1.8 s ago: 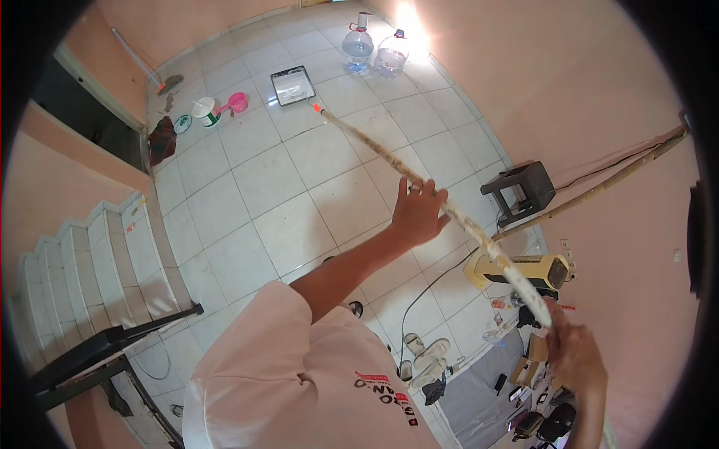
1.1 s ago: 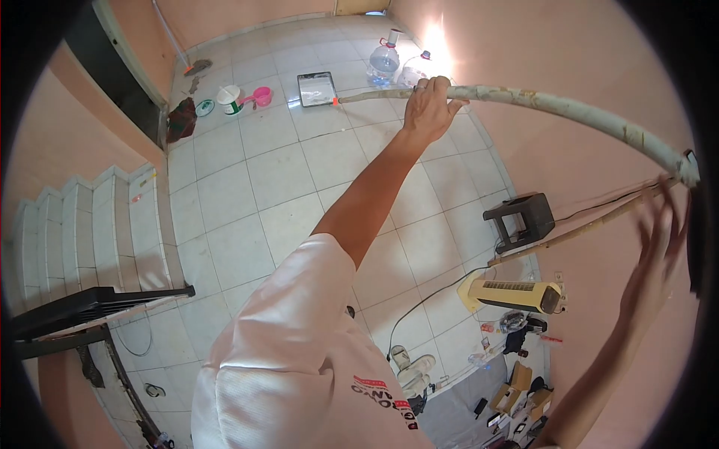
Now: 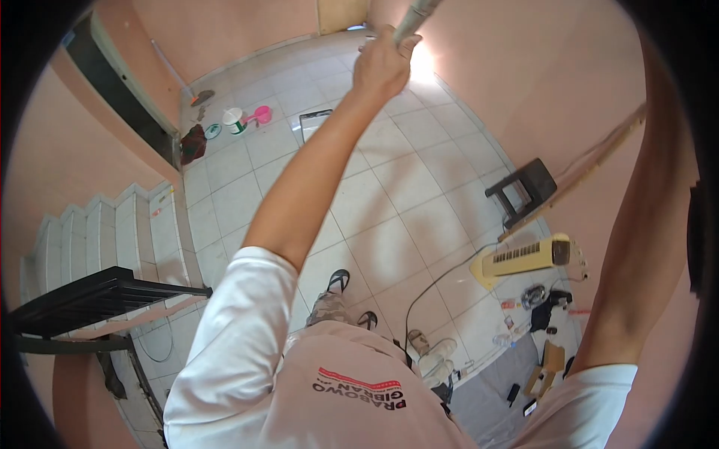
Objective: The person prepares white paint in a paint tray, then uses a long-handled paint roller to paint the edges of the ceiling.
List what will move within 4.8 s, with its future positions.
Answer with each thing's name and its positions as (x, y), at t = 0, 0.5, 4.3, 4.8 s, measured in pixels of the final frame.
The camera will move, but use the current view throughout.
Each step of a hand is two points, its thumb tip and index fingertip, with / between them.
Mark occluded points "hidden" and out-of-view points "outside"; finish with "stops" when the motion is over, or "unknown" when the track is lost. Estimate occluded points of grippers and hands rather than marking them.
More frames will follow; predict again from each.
black paint tray: (313, 122) hidden (362, 260) (362, 260)

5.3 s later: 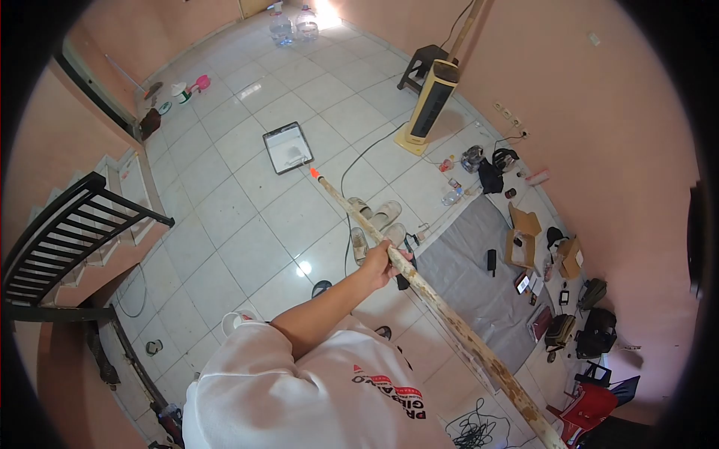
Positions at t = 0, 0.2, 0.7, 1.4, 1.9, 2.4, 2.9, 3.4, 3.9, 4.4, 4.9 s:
long bamboo-handled paint roller: hidden (429, 275) (447, 276) (442, 246) (466, 271) (471, 277) (462, 270) (458, 259) (456, 249) stops

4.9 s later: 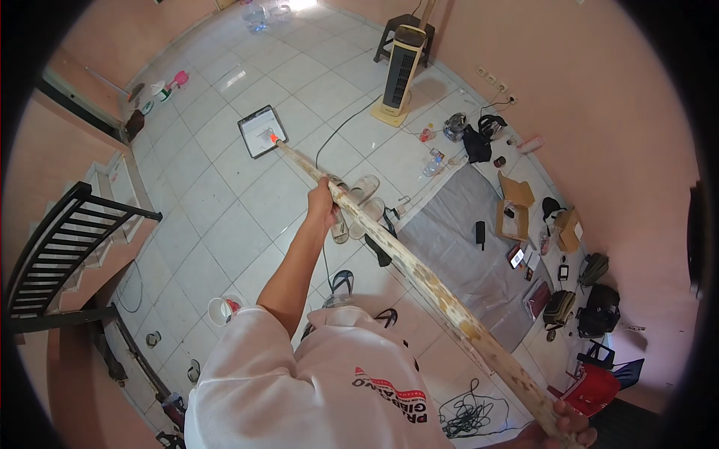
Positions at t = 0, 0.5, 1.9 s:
long bamboo-handled paint roller: (357, 213) (355, 216) (488, 277)
left hand: (326, 175)/(334, 183) (328, 180)/(337, 187) (412, 220)/(424, 222)
right hand: (561, 446)/(586, 429) outside/(588, 437) (600, 411)/(601, 404)

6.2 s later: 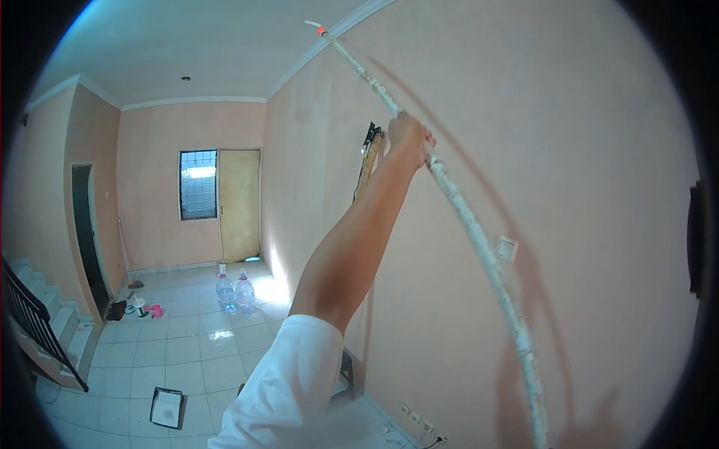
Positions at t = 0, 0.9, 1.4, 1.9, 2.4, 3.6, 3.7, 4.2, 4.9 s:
long bamboo-handled paint roller: (436, 168) (530, 120) (520, 105) (413, 116) (386, 119) (357, 135) (355, 135) (362, 136) (467, 134)
left hand: (405, 108)/(416, 113) (487, 83)/(478, 76) (476, 71)/(463, 65) (421, 109)/(419, 103) (396, 113)/(394, 108) (369, 133)/(368, 132) (368, 135)/(367, 134) (377, 137)/(380, 135) (513, 172)/(495, 161)
right hand: outside/(555, 444) (636, 361)/(647, 354) (640, 358)/(650, 353) (529, 271)/(536, 267) (479, 232)/(488, 228) (417, 211)/(416, 192) (411, 209)/(410, 192) (426, 217)/(425, 198) (581, 337)/(588, 312)

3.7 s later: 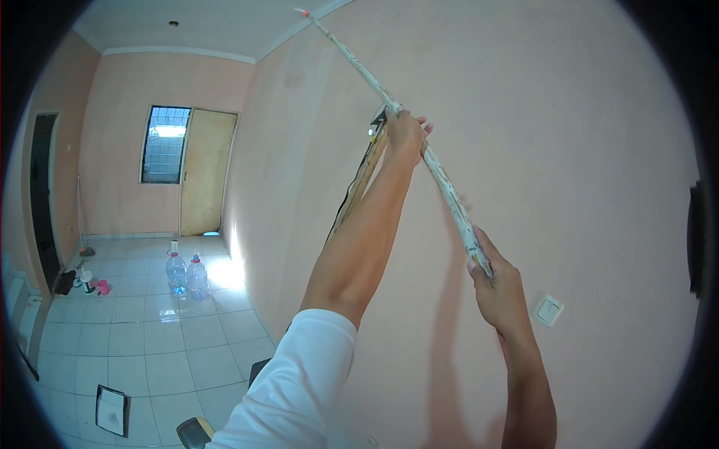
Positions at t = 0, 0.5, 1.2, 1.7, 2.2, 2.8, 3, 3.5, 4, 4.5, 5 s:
long bamboo-handled paint roller: (391, 103) (407, 107) (646, 192) hidden hidden (632, 167) (559, 131) (433, 98) (400, 100) (425, 104) (619, 150)
left hand: (404, 110)/(398, 108) (424, 117)/(425, 115) (670, 283)/(644, 243) unknown
right hand: (478, 267)/(478, 233) (501, 289)/(504, 251) unknown

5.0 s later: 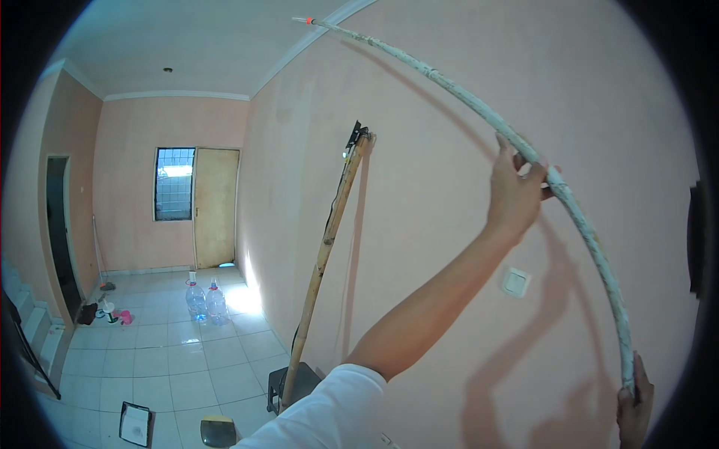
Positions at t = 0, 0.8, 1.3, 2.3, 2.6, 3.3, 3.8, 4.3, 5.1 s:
long bamboo-handled paint roller: (489, 114) (664, 182) (489, 156) (357, 121) (395, 119) (598, 157) hidden (683, 176) (390, 118)

